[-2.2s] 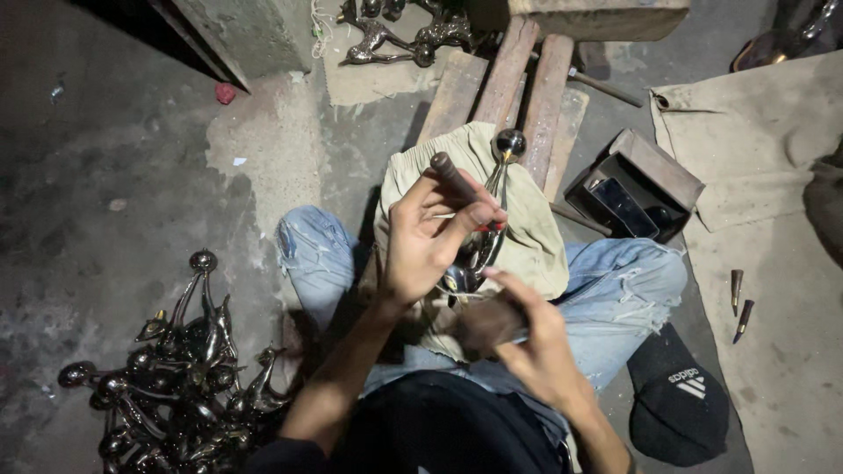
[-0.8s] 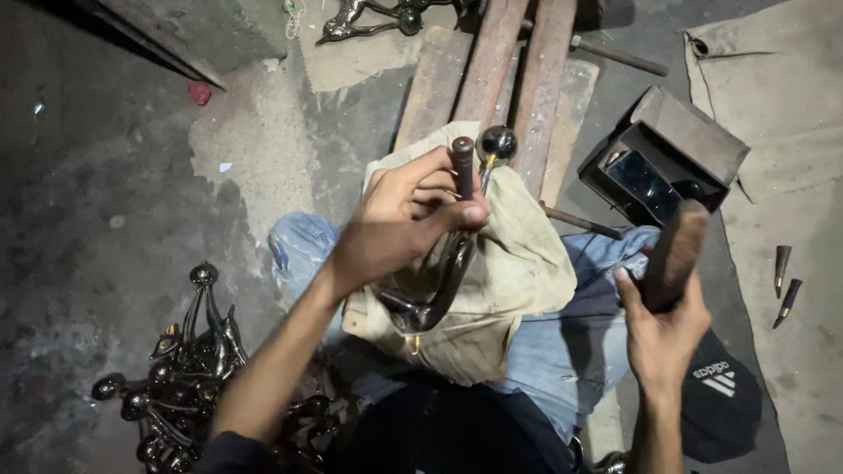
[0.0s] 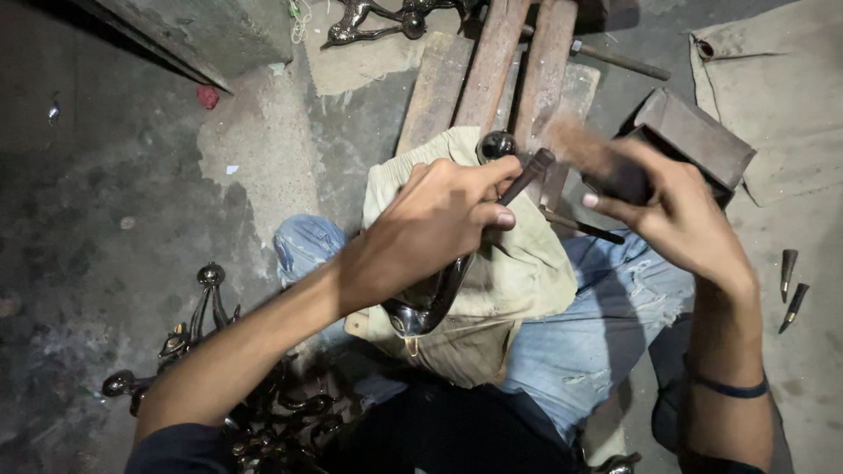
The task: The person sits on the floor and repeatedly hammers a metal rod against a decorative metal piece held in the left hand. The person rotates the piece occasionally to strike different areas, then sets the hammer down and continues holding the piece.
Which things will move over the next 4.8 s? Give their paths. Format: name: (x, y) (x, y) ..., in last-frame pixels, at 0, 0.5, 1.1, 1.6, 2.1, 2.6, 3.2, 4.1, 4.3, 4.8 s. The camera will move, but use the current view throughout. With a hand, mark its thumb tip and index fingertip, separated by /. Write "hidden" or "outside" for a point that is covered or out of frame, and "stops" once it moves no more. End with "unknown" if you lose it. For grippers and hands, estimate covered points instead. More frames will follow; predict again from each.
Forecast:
dark metal chisel rod: (519, 184) (497, 173) (421, 197) (395, 197) (400, 197) (442, 202) (512, 185) (529, 189) (535, 194) (537, 206)
wooden mallet block: (597, 161) (602, 175) (551, 232) (496, 219) (495, 226) (600, 232) (634, 219) (647, 178) (668, 173) (639, 208)
left hand: (503, 212)/(512, 195) (490, 202)/(495, 151) (434, 220)/(435, 196) (400, 210)/(407, 190) (411, 215)/(420, 189) (463, 236)/(465, 208) (509, 213)/(515, 175) (517, 223)/(530, 174) (517, 222)/(535, 178) (517, 232)/(536, 203)
right hand: (579, 203)/(593, 156) (594, 221)/(612, 167) (511, 272)/(524, 242) (473, 240)/(475, 205) (475, 246)/(477, 203) (560, 249)/(588, 205) (603, 231)/(626, 199) (596, 204)/(625, 155) (617, 197)/(658, 142) (597, 229)/(630, 184)

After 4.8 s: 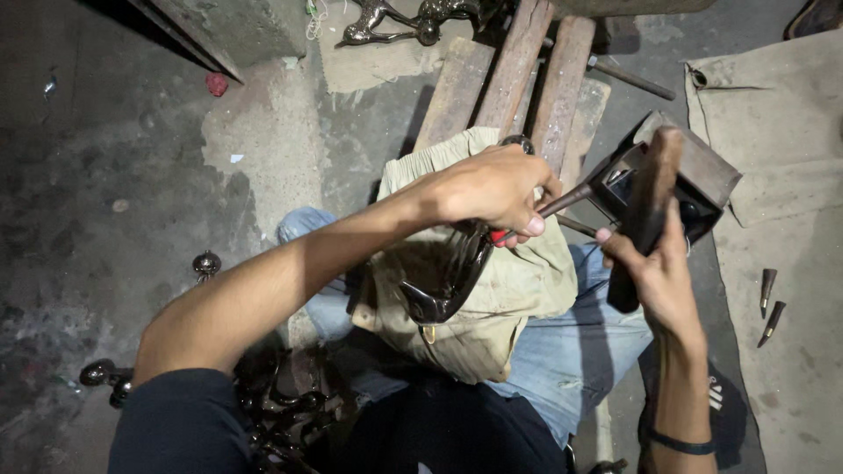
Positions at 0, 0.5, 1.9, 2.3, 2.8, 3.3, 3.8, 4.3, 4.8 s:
dark metal chisel rod: (553, 208) (550, 218) (516, 174) (505, 168) (512, 179) (527, 180) (548, 191) (552, 199) (556, 212)
wooden mallet block: (645, 217) (633, 246) (592, 115) (623, 57) (633, 80) (613, 147) (683, 149) (620, 199) (647, 219)
left hand: (534, 231)/(551, 205) (534, 241)/(541, 228) (515, 198)/(521, 169) (509, 194)/(509, 169) (515, 204)/(515, 168) (523, 208)/(518, 182) (529, 221)/(546, 185) (532, 228)/(552, 195) (533, 234)/(562, 202)
right hand: (605, 235)/(637, 195) (590, 265)/(614, 219) (583, 179)/(580, 127) (592, 127)/(614, 54) (627, 152)/(629, 100) (631, 203)/(615, 119) (624, 184)/(673, 126) (593, 248)/(609, 181) (600, 239)/(633, 189)

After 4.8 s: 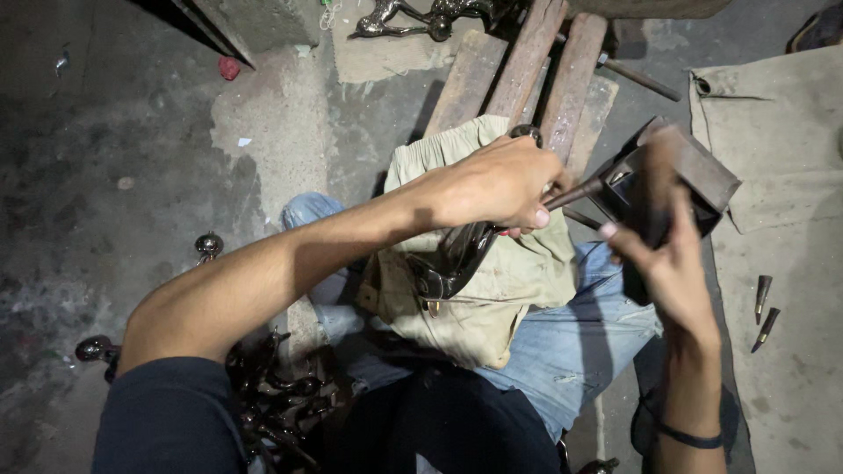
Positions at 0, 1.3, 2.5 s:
dark metal chisel rod: (564, 199) (524, 163) (535, 186)
wooden mallet block: (651, 211) (673, 132) (708, 111)
left hand: (540, 219)/(569, 190) (526, 190)/(532, 170) (530, 213)/(530, 180)
right hand: (604, 229)/(638, 182) (624, 161)/(658, 110) (652, 164)/(692, 87)

